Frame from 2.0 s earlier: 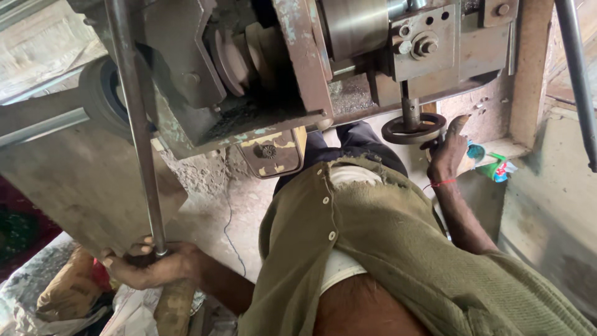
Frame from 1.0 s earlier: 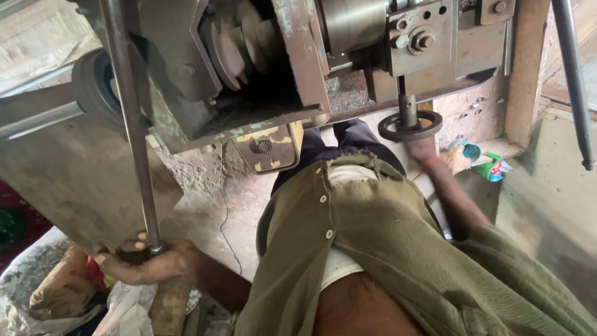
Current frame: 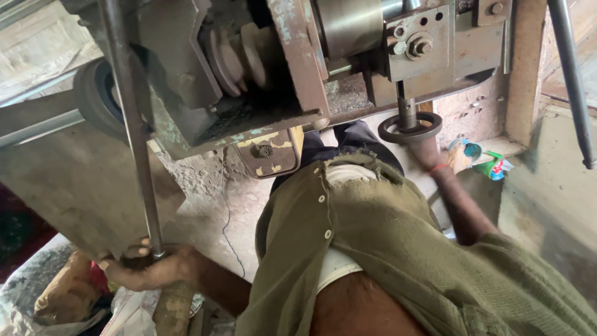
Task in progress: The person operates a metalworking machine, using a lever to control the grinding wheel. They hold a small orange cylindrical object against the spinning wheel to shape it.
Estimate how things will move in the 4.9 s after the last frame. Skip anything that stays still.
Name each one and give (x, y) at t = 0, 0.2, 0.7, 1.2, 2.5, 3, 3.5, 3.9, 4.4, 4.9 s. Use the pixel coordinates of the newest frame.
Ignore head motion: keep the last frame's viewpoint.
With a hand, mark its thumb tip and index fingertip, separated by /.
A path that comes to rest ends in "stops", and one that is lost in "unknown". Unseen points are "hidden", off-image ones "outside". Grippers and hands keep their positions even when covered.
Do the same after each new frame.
left hand: (138, 249)/(109, 265) (144, 244)/(117, 266) (140, 247)/(116, 261) (140, 249)/(113, 258) (131, 268)/(121, 256) (121, 266)/(110, 249) (119, 270)/(111, 251) (139, 251)/(114, 258) (149, 251)/(119, 263) (138, 261)/(113, 257)
right hand: (404, 136)/(401, 130) (415, 133)/(403, 145) (469, 116)/(441, 141) (439, 125)/(423, 141) (400, 138)/(398, 135) (466, 114)/(434, 137) (458, 115)/(433, 139) (412, 134)/(408, 135) (407, 134)/(396, 131) (395, 138)/(393, 135)

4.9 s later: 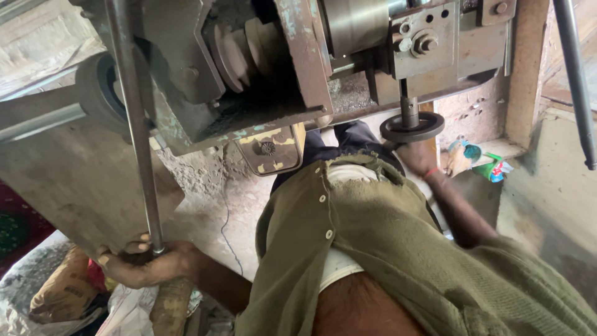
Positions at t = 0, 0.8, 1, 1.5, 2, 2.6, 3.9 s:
left hand: (133, 258)/(108, 254) (133, 255)/(109, 258) (124, 263)/(107, 253) (120, 263)/(110, 249) (132, 255)/(106, 268) (134, 244)/(109, 258) (138, 249)/(112, 255)
right hand: (394, 135)/(392, 132) (464, 109)/(427, 121) (466, 108)/(424, 119) (425, 131)/(421, 136) (394, 135)/(389, 130) (412, 133)/(403, 139) (422, 130)/(418, 135)

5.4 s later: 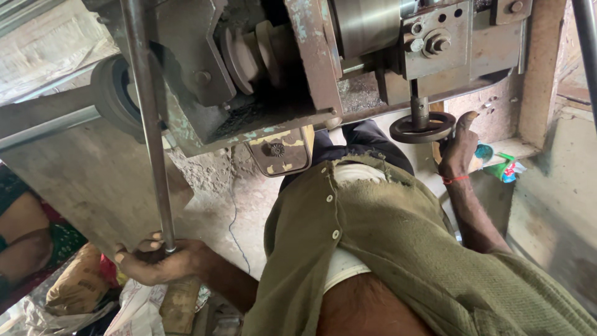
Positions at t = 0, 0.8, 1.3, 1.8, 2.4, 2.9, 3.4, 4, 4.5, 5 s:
long steel lever with knob: (151, 126) (150, 120) (149, 118) (141, 118) (141, 114) (156, 139) (188, 145) (235, 201) stops
dark metal handwheel: (423, 127) (422, 132) (405, 126) (410, 124) (394, 118) (414, 131) stops
small metal ring: hidden hidden (476, 51) (476, 51) (476, 51) (476, 51) (475, 75) (435, 221) (368, 282) (352, 284)
left hand: (148, 238)/(123, 256) (125, 255)/(130, 243) (164, 233)/(131, 259) (137, 250)/(117, 252) (147, 229)/(146, 219) (178, 212)/(195, 209) (196, 205)/(206, 201) (253, 230)/(224, 239) (344, 235)/(329, 237) (368, 223)/(357, 219)
right hand: (477, 112)/(438, 119) (390, 139)/(395, 133) (396, 135)/(391, 128) (386, 130)/(388, 126) (395, 128)/(397, 125) (458, 59)/(461, 33) (474, 52)/(474, 39) (459, 157)/(431, 156) (406, 197)/(387, 207) (377, 225)/(370, 222)

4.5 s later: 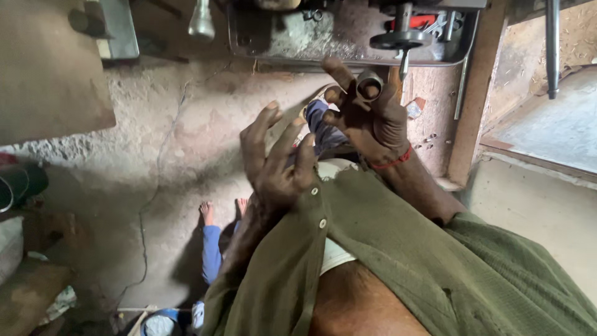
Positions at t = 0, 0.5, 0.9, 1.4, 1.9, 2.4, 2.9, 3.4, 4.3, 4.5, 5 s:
small metal ring: (369, 88) (333, 124) (330, 119) (307, 112) (287, 108) (277, 89) (263, 63) (243, 63) (268, 92) (275, 92) (276, 93)
orange cylindrical handle: (415, 22) (415, 22) (415, 22) hidden hidden hidden hidden (455, 76) (370, 59) (355, 69) (350, 69)
left hand: (308, 136)/(296, 120) (334, 139)/(325, 127) (321, 139)/(321, 130) (292, 131)/(289, 119) (272, 130)/(275, 122) (278, 117)/(285, 109) (285, 56)/(299, 66) (264, 54)/(281, 41) (300, 102)/(292, 76) (300, 99)/(282, 65) (309, 96)/(295, 70)
right hand: (393, 89)/(370, 99) (349, 130)/(339, 131) (354, 120)/(354, 125) (397, 101)/(393, 112) (376, 65)/(377, 53) (392, 77)/(390, 66) (411, 86)/(419, 67) (447, 86)/(457, 57) (392, 79)/(396, 52) (376, 89)/(379, 62) (370, 87)/(373, 68)

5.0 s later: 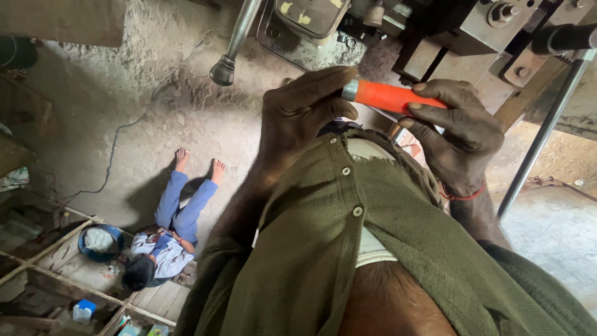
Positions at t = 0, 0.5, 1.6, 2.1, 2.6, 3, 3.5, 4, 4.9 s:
small metal ring: (350, 90) (362, 83) (356, 82) (362, 87) (365, 90) (373, 98) (391, 78) (358, 50) (331, 33)
orange cylindrical handle: (396, 99) (395, 99) (402, 95) (400, 97) (397, 96) (397, 104) (472, 119) (460, 131) (445, 99)
left hand: (349, 104)/(350, 73) (360, 120)/(349, 54) (362, 97)/(360, 56) (366, 104)/(370, 70) (367, 106)/(375, 73) (373, 111)/(380, 79) (392, 92)/(395, 70) (365, 59)/(373, 39) (337, 40)/(346, 28)
right hand: (404, 124)/(416, 108) (395, 121)/(407, 93) (402, 119)/(415, 93) (395, 119)/(406, 95) (394, 115)/(402, 95) (389, 120)/(399, 89) (466, 122)/(474, 114) (467, 127)/(449, 128) (433, 99)/(460, 103)

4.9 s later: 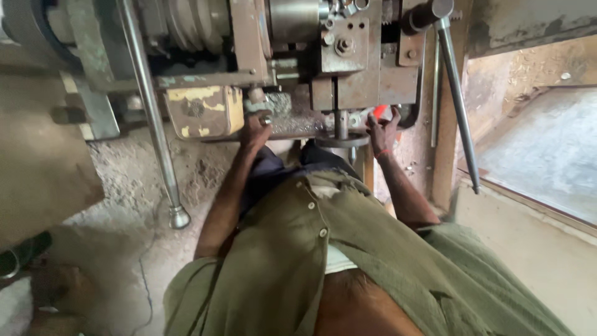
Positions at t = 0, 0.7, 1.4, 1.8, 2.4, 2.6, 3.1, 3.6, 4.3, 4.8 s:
long steel lever with knob: (151, 112) (151, 112) (151, 112) (103, 91) (102, 98) (104, 97) (102, 92) (100, 94) (82, 86) (42, 98)
left hand: (273, 123)/(274, 109) (230, 123)/(228, 116) (88, 167)/(73, 152) (162, 164)/(95, 140) (132, 164)/(107, 155) (138, 167)/(116, 156) (139, 169)/(118, 163) (134, 168)/(110, 158) (98, 174)/(77, 170) outside
right hand: (369, 117)/(392, 107) (354, 62)/(360, 43) (326, 20)/outside (311, 20)/outside (318, 10)/outside (316, 16)/(306, 6) (310, 0)/outside (305, 6)/outside (456, 26)/(508, 10) (416, 145)/(473, 151)

